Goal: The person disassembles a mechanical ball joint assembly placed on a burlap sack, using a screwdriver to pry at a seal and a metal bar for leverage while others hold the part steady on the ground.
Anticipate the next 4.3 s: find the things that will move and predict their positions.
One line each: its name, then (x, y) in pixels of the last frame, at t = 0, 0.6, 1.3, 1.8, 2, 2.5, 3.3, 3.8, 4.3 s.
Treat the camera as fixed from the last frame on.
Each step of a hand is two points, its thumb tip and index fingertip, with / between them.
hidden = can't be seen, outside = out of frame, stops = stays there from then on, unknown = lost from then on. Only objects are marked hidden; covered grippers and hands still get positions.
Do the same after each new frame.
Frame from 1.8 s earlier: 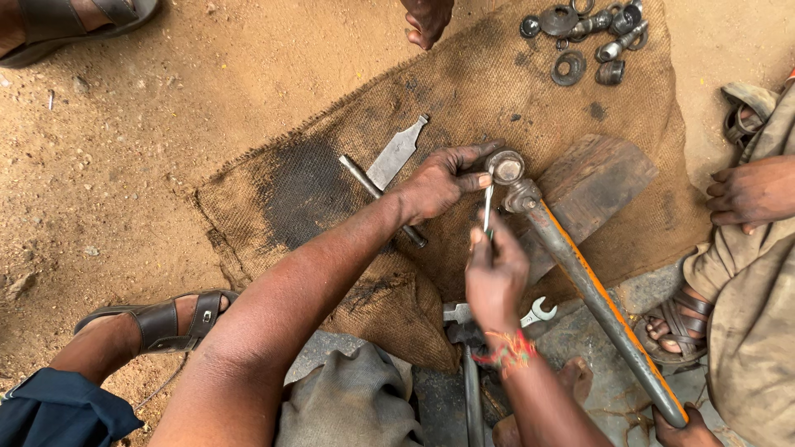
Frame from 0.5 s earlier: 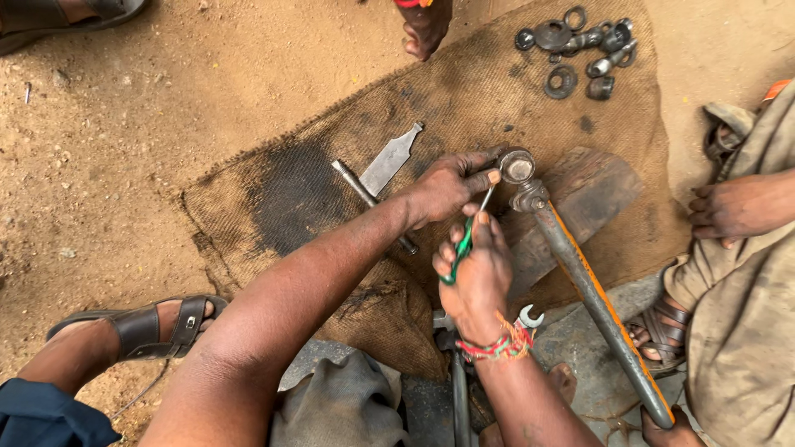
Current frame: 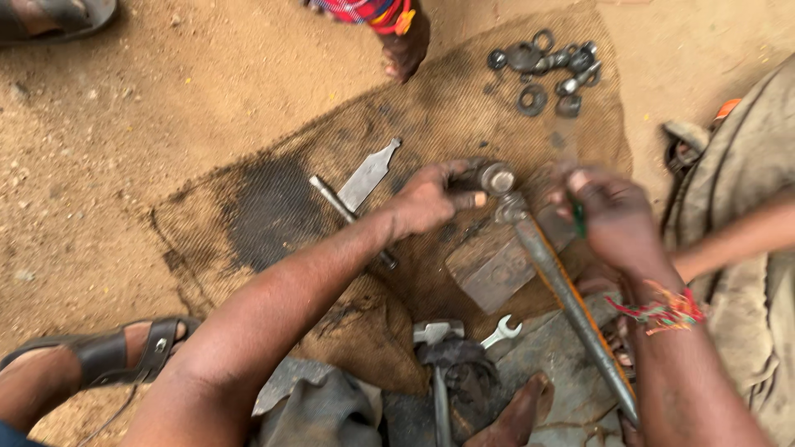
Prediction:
green-handled screwdriver: (575, 205) (543, 157) (563, 135) (525, 146) (524, 148) (548, 139) (548, 210) (522, 219) (512, 236)
orange and grey tie rod with ball joint: (558, 283) (551, 269) (544, 260) (533, 260) (537, 259) (533, 256) (522, 232) (559, 286) (549, 266)
left hand: (483, 200)/(479, 171) (495, 197)/(483, 166) (498, 192)/(483, 160) (493, 190)/(482, 159) (490, 194)/(477, 166) (481, 196)/(470, 160) (470, 188)/(477, 153) (467, 180)/(472, 157) (472, 181)/(480, 166)
right hand: (571, 181)/(559, 179) (546, 160)/(548, 156) (565, 144)/(570, 135) (531, 169)/(532, 154) (534, 153)/(533, 155) (550, 148)/(557, 144) (545, 238)/(554, 216) (528, 244)/(526, 244) (514, 248)/(506, 240)

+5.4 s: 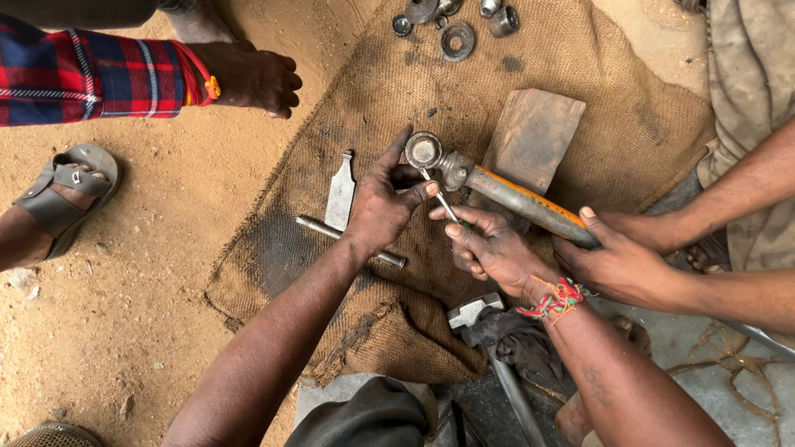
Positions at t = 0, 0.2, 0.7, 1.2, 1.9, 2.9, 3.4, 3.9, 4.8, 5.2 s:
green-handled screwdriver: (457, 221) (453, 216) (450, 208) (453, 196) (500, 193) (475, 211) (452, 212) (437, 221) (512, 177) (496, 166)
orange and grey tie rod with ball joint: (528, 205) (527, 205) (528, 202) (520, 194) (494, 178) (534, 196) (534, 197) (534, 194) (507, 191) (500, 191)
left hand: (438, 189)/(410, 125) (439, 191)/(418, 120) (438, 184)/(421, 119) (427, 174)/(416, 118) (429, 170)/(435, 132) (426, 166)/(430, 119) (426, 165)/(431, 119) (433, 174)/(433, 115) (426, 167)/(436, 128) (412, 177)/(429, 150)
right hand: (447, 230)/(430, 219) (449, 223)/(434, 225) (448, 216)/(446, 231) (453, 200)/(461, 199) (504, 217)/(494, 185) (474, 228)/(471, 193) (443, 233)/(449, 194) (420, 220)/(426, 206) (507, 190)/(504, 164) (498, 179)/(491, 159)

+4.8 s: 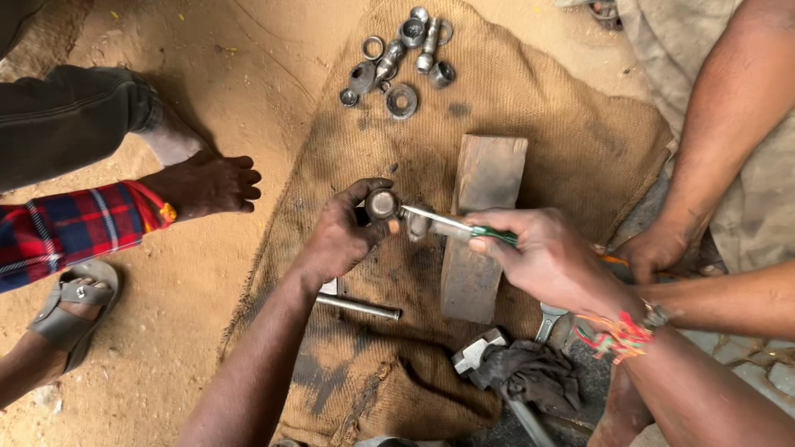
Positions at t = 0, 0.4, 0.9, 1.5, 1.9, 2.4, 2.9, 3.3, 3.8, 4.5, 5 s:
green-handled screwdriver: (472, 228) (460, 217) (477, 239) (453, 262) (447, 257) (457, 263) (455, 259) (447, 243) (492, 212) (454, 202) (457, 197)
orange and grey tie rod with ball joint: (478, 236) (473, 235) (472, 240) (486, 249) (477, 247) (484, 245) (490, 243) (493, 233) (482, 216) (470, 210) (470, 208)
left hand: (398, 228)/(399, 191) (389, 238)/(398, 211) (397, 236)/(407, 198) (384, 188)/(403, 176) (381, 185)/(402, 175) (345, 206)/(379, 204) (364, 218)/(384, 212) (357, 207)/(384, 209) (372, 186)/(374, 183) (391, 196)/(386, 165) (391, 195)/(384, 164)
right hand: (469, 242)/(462, 217) (464, 229)/(454, 211) (481, 257)/(472, 232) (463, 281)/(454, 252) (461, 272)/(447, 250) (471, 276)/(460, 255) (466, 276)/(454, 252) (449, 254)/(439, 230) (503, 229)/(490, 202) (473, 222)/(456, 197) (481, 221)/(464, 195)

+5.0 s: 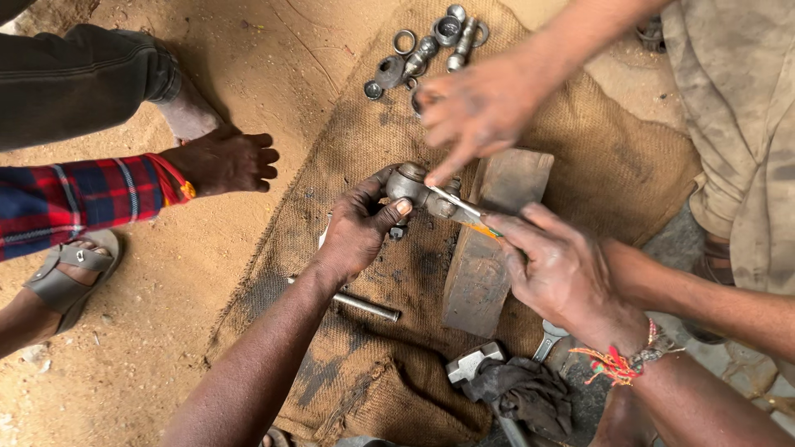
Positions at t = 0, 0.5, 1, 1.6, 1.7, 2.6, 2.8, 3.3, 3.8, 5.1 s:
green-handled screwdriver: (482, 219) (458, 204) (474, 228) (439, 211) (430, 205) (474, 214) (480, 238) (470, 240) (466, 248) (462, 258)
orange and grey tie rod with ball joint: (491, 226) (473, 213) (478, 237) (455, 224) (443, 213) (478, 228) (488, 234) (493, 236) (510, 238) (522, 246)
left hand: (409, 204)/(405, 169) (411, 205)/(409, 168) (425, 216)/(418, 191) (420, 211)/(413, 194) (420, 207)/(409, 188) (419, 213)/(411, 178) (420, 224)/(406, 181) (422, 222)/(411, 187) (426, 217)/(414, 183) (432, 215)/(420, 189)
right hand: (504, 246)/(490, 218) (481, 232)/(466, 203) (493, 254)/(475, 219) (478, 250)/(447, 209) (475, 238)/(442, 204) (482, 223)/(477, 195) (485, 252)/(478, 230) (477, 256)/(468, 238) (474, 261)/(464, 245) (458, 277)/(448, 233)

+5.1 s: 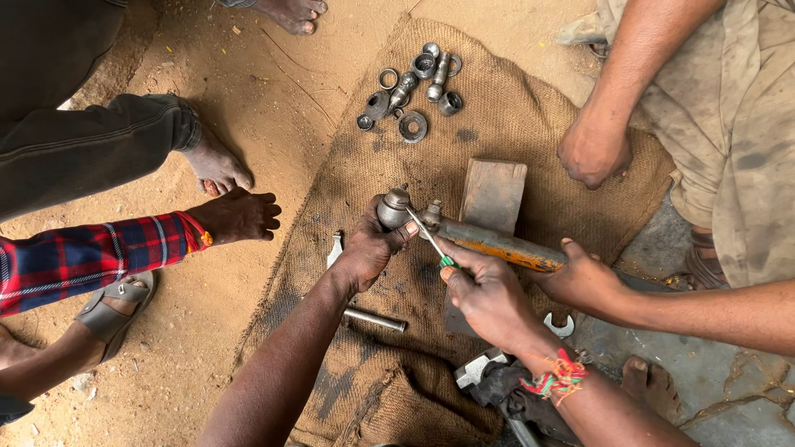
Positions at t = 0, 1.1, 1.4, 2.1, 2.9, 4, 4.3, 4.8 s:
green-handled screwdriver: (445, 260) (420, 236) (457, 259) (369, 302) (308, 223) (360, 277) (388, 281) (381, 280)
open-ended steel wrench: (554, 334) (554, 334) (554, 334) (554, 334) (532, 374) (509, 362) (510, 345) (479, 381)
dark grey rag: (522, 397) (522, 397) (522, 397) (503, 391) (423, 383) stops
left hand: (417, 225)/(406, 204) (410, 220)/(397, 192) (408, 237)/(373, 199) (380, 301)/(386, 305) (334, 234)/(338, 223) (369, 258)/(370, 243) (392, 286)/(403, 268) (389, 279)/(398, 257)
right hand: (443, 277)/(431, 238) (417, 230)/(414, 202) (452, 281)/(465, 241) (511, 381)/(515, 359) (587, 237)/(553, 242) (578, 224)/(534, 246) (581, 220)/(536, 237) (581, 219)/(531, 235)

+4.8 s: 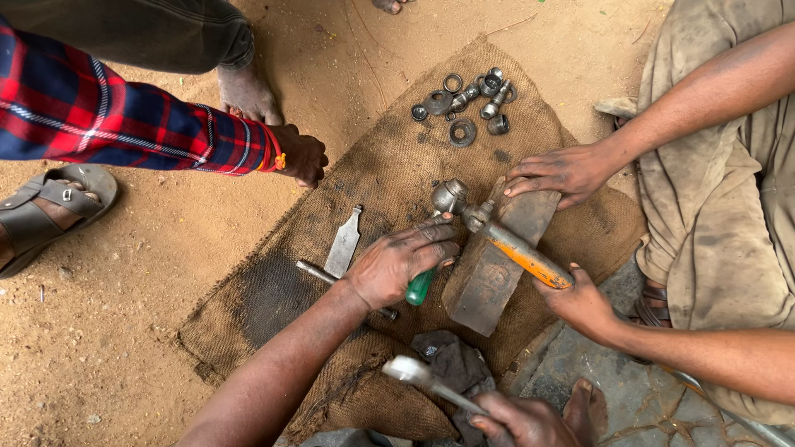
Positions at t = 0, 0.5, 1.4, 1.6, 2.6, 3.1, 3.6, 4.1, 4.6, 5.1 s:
green-handled screwdriver: (427, 266) (431, 274) (438, 263) (439, 263) (439, 259) (435, 256) (401, 217) (421, 196) (389, 233) (391, 244)
orange and grey tie rod with ball joint: (527, 257) (527, 257) (527, 257) (527, 257) (527, 257) (527, 257) (527, 257) (510, 258) (512, 289) (514, 304)
open-ended steel wrench: (450, 394) (444, 391) (417, 424) (398, 429) (416, 419) (443, 314) (581, 271) (538, 248) (574, 268) (567, 274)
left hand: (433, 267)/(453, 248) (439, 273)/(456, 253) (435, 270)/(454, 245) (433, 272)/(453, 246) (445, 266)/(460, 235) (439, 258)/(456, 230) (414, 217)/(420, 202) (436, 218)/(443, 200) (415, 251)/(411, 232) (406, 270)/(408, 238)
right hand: (580, 270)/(534, 271) (583, 268)/(538, 270) (585, 266)/(540, 268) (584, 263)/(539, 268) (585, 270)/(541, 271) (582, 270)/(540, 272) (562, 316)/(580, 273) (535, 284)/(530, 275) (569, 300)/(572, 293) (556, 363)/(556, 360)

